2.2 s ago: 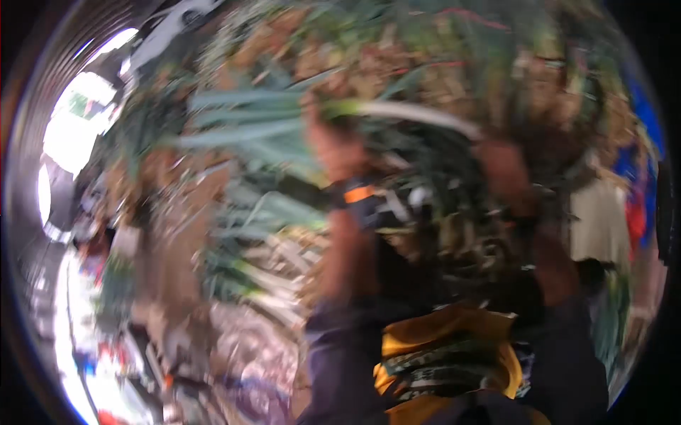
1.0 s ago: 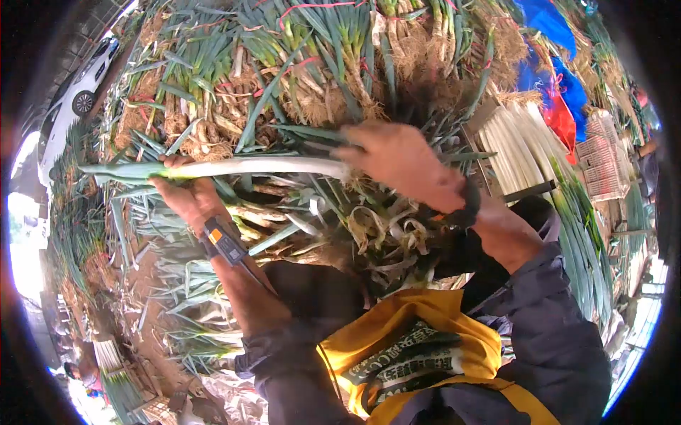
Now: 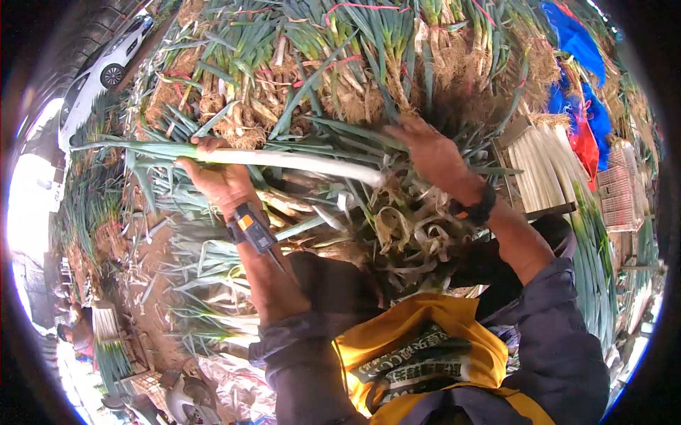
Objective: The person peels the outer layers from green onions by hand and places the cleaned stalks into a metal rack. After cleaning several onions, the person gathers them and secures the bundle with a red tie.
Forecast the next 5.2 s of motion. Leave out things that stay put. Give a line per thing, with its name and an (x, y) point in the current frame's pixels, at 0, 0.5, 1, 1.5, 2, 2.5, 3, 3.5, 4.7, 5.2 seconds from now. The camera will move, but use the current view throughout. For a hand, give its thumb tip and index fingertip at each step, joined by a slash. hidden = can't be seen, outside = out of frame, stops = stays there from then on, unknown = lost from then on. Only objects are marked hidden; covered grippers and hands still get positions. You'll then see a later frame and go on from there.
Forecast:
green onion with long white stalk: (240, 157) (333, 95) (622, 60) (582, 216) (570, 193) (572, 199) hidden hidden hidden hidden
left hand: (173, 162)/(194, 141) (263, 106)/(282, 97) (424, 113)/(420, 103) (462, 126)/(462, 126) (558, 153)/(555, 145) (567, 174)/(565, 171) (566, 175)/(576, 173) (566, 177)/(571, 163) (384, 79)/(362, 52) (369, 76)/(350, 55)
right hand: (404, 148)/(399, 128) (362, 127)/(365, 90) (618, 59)/(616, 64) (583, 229)/(589, 226) (573, 202)/(575, 204) (580, 226)/(582, 219) (586, 220)/(589, 214) (591, 233)/(593, 216) (471, 213)/(460, 196) (468, 204)/(456, 189)

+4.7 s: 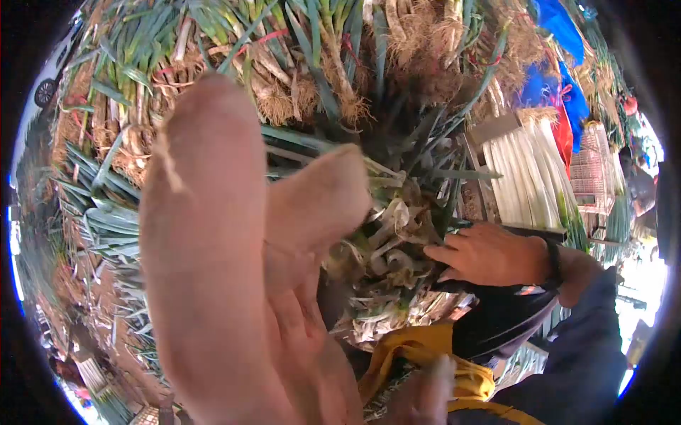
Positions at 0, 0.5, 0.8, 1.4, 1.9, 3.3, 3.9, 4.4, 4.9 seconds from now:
left hand: (293, 185)/(219, 65) (267, 113)/(225, 58) (251, 114)/(213, 65) (248, 133)/(203, 83) (285, 231)/(216, 163) (353, 203)/(199, 151) (284, 232)/(184, 170) (168, 318)/(163, 245) (172, 300)/(165, 245)
right hand: (451, 279)/(435, 251) (447, 267)/(429, 239) (449, 268)/(436, 242) (463, 270)/(466, 252) (491, 224)/(495, 213) (518, 318)/(526, 307) (492, 303)/(501, 288) (335, 399)/(336, 368) outside/(288, 419)

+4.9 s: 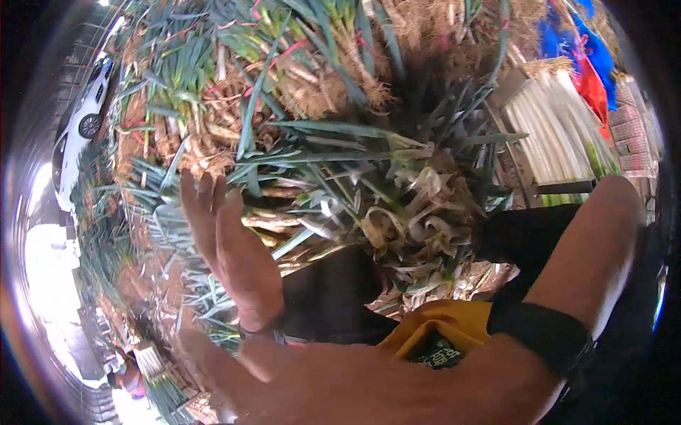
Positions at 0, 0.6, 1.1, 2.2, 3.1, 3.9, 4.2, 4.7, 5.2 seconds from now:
green onion with fanned leaves and dirty skin: hidden (343, 37) (320, 34) (212, 129) (222, 157) (225, 170) (226, 171) (245, 186) (207, 187)
left hand: (213, 200)/(214, 171) (247, 165)/(219, 148) (252, 127)/(243, 115) (173, 124)/(191, 102) (178, 138)/(188, 116) (186, 138)/(198, 119) (177, 140)/(198, 112) (190, 140)/(216, 123) (161, 157)/(158, 134)
right hand: (273, 322)/(277, 308) (359, 75)/(372, 68) (341, 86)/(333, 72) (361, 230)/(345, 223) (261, 177)/(257, 166) (249, 168)/(246, 132) (239, 178)/(235, 154) (251, 189)/(247, 169) (359, 179)/(353, 153)

